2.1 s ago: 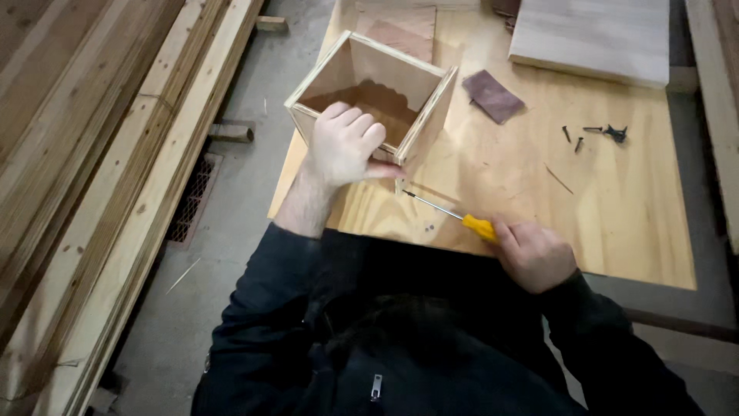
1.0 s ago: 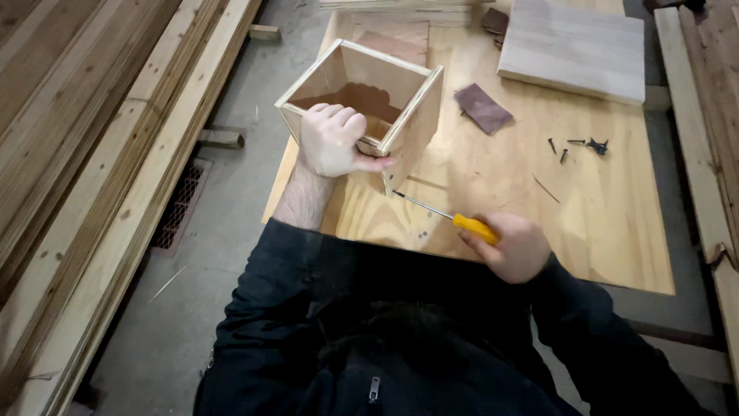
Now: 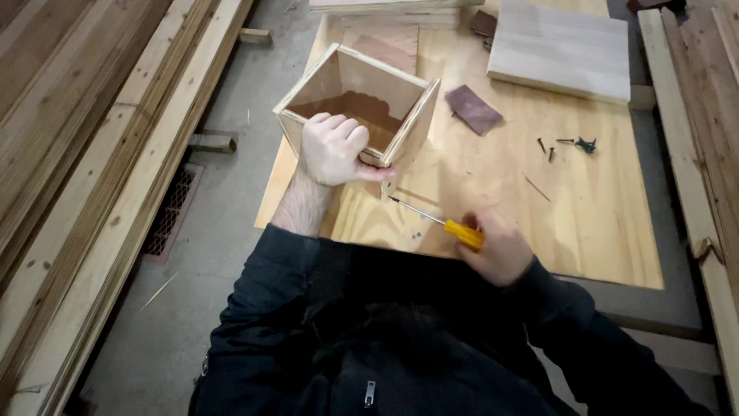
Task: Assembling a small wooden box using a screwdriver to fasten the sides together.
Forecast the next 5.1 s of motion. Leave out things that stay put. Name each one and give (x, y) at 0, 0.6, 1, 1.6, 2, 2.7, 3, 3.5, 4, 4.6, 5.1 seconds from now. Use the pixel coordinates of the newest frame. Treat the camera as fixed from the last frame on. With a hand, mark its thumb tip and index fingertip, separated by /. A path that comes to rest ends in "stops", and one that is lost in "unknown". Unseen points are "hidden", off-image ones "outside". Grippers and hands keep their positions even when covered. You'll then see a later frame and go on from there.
right hand: (453, 245)/(464, 221) (450, 240)/(457, 213) (445, 231)/(452, 221) (446, 237)/(456, 221) (453, 243)/(454, 216) (448, 232)/(453, 217) (447, 241)/(444, 227) (449, 234)/(457, 205) (448, 241)/(457, 221) (460, 237)/(472, 225) (452, 238)/(465, 227)

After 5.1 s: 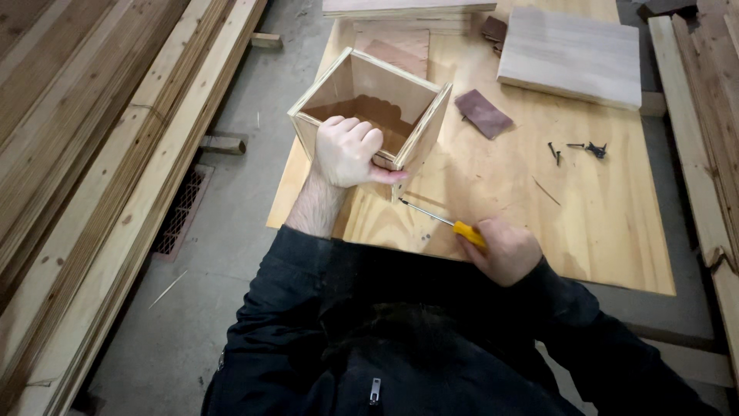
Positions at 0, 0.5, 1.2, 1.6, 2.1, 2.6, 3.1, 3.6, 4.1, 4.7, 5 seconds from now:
right hand: (462, 241)/(474, 231) (462, 237)/(477, 224) (463, 245)/(466, 220) (457, 232)/(464, 229) (462, 223)/(467, 221) (455, 240)/(462, 221) (455, 230)/(460, 226) (461, 234)/(464, 228) (452, 226)/(457, 218) (453, 233)/(457, 225) (452, 236)/(464, 227)

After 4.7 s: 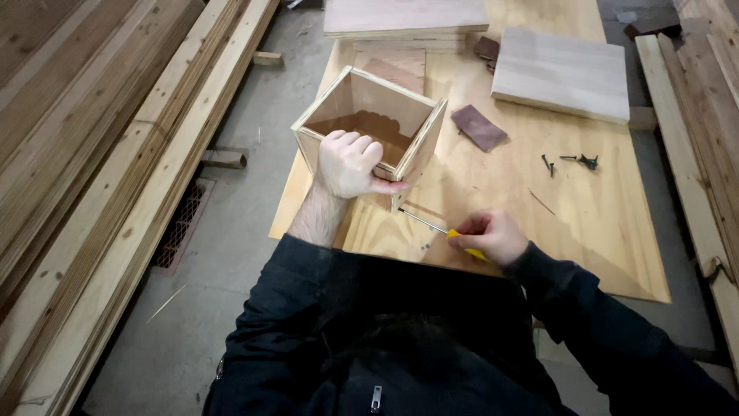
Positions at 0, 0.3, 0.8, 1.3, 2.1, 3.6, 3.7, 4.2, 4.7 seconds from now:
yellow-handled screwdriver: (451, 233) (453, 232) (454, 229) (452, 230) (452, 228) (457, 223) (457, 224) (476, 212) (469, 210)
left hand: (409, 182)/(369, 164) (409, 182)/(370, 163) (410, 182)/(369, 164) (409, 181)/(369, 165) (407, 179)/(369, 163) (409, 180)/(370, 162) (408, 180)/(370, 162) (405, 205)/(370, 164) (406, 200)/(370, 164)
right hand: (454, 243)/(458, 235) (453, 246)/(464, 236) (447, 235)/(456, 236) (457, 239)/(458, 228) (448, 239)/(456, 227) (456, 235)/(464, 222) (456, 237)/(465, 224) (472, 225)/(485, 215) (467, 226)/(477, 211)

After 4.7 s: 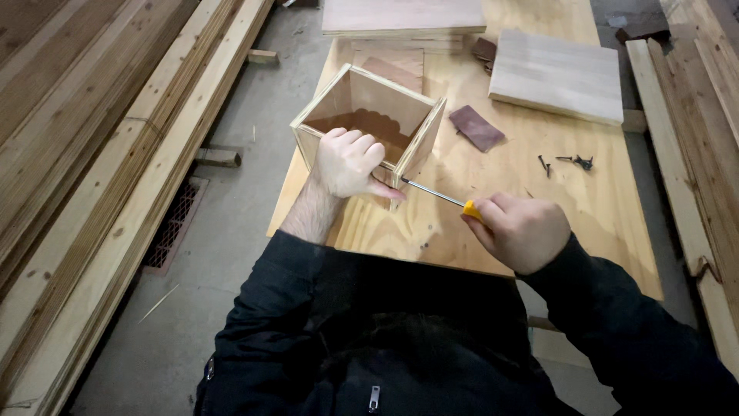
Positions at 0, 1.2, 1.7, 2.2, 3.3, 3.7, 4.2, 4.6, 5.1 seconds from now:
small open plywood box: (371, 128) (371, 129) (379, 136) (382, 145) (363, 139) (370, 139) stops
yellow-handled screwdriver: (470, 208) (469, 201) (514, 210) (533, 210) (551, 209) (560, 208) stops
left hand: (406, 198)/(371, 162) (408, 197)/(372, 162) (388, 215)/(355, 167) (359, 176)/(337, 161) (390, 198)/(368, 178) (385, 206)/(358, 183) (381, 206)/(355, 181) (383, 206)/(357, 181) (383, 208)/(363, 182)
right hand: (467, 224)/(477, 209) (465, 211)/(475, 204) (502, 222)/(523, 214) (526, 220)/(540, 212) (423, 214)/(406, 154) (391, 228)/(389, 183) (386, 224)/(394, 188) stops

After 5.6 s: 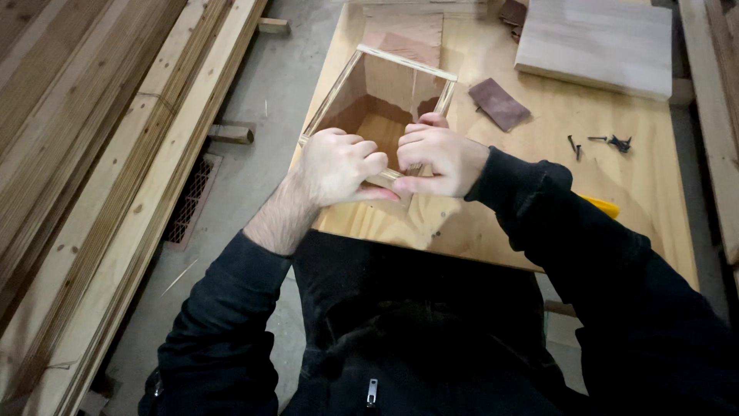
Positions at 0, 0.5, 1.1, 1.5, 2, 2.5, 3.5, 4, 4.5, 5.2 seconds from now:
small open plywood box: (382, 120) (382, 120) (383, 122) (384, 123) (385, 121) (386, 120) (389, 120) (393, 122) (395, 126) (400, 145)
left hand: (396, 197)/(373, 169) (394, 196)/(371, 169) (389, 203)/(355, 165) (389, 208)/(355, 169) (394, 207)/(358, 168) (393, 205)/(356, 168) (398, 202)/(361, 166) (404, 202)/(367, 171) (437, 205)/(385, 178) (434, 169)/(454, 138)
right hand: (394, 189)/(412, 175) (393, 191)/(412, 177) (405, 196)/(404, 177) (409, 202)/(404, 182) (408, 200)/(407, 179) (410, 198)/(410, 178) (412, 198)/(412, 177) (415, 197)/(410, 178) (470, 191)/(481, 171) (460, 216)/(476, 186)

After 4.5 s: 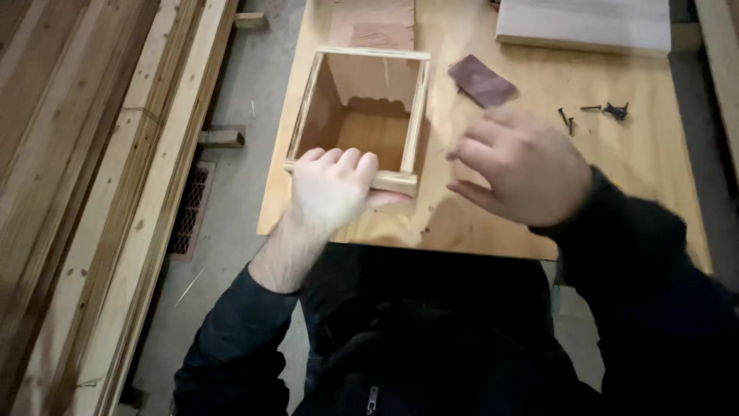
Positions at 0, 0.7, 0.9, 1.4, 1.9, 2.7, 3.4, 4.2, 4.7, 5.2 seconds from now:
small open plywood box: (363, 125) (373, 143) (376, 143) (370, 141) (370, 140) (370, 140) (368, 138) (367, 135) (330, 139) (311, 151)
left hand: (417, 203)/(359, 181) (412, 164)/(429, 130) (430, 163)/(425, 126) (432, 161)/(420, 128) (432, 160)/(421, 129) (432, 156)/(421, 124) (429, 148)/(417, 119) (355, 160)/(366, 117) (299, 157)/(305, 117) (300, 181)/(255, 121)
right hand: (449, 186)/(459, 163) (446, 209)/(460, 175) (424, 233)/(449, 184) (431, 246)/(442, 188) (427, 244)/(437, 185) (445, 237)/(444, 187) (434, 235)/(436, 186) (403, 242)/(392, 191) (422, 164)/(422, 141) (379, 153)/(378, 144)

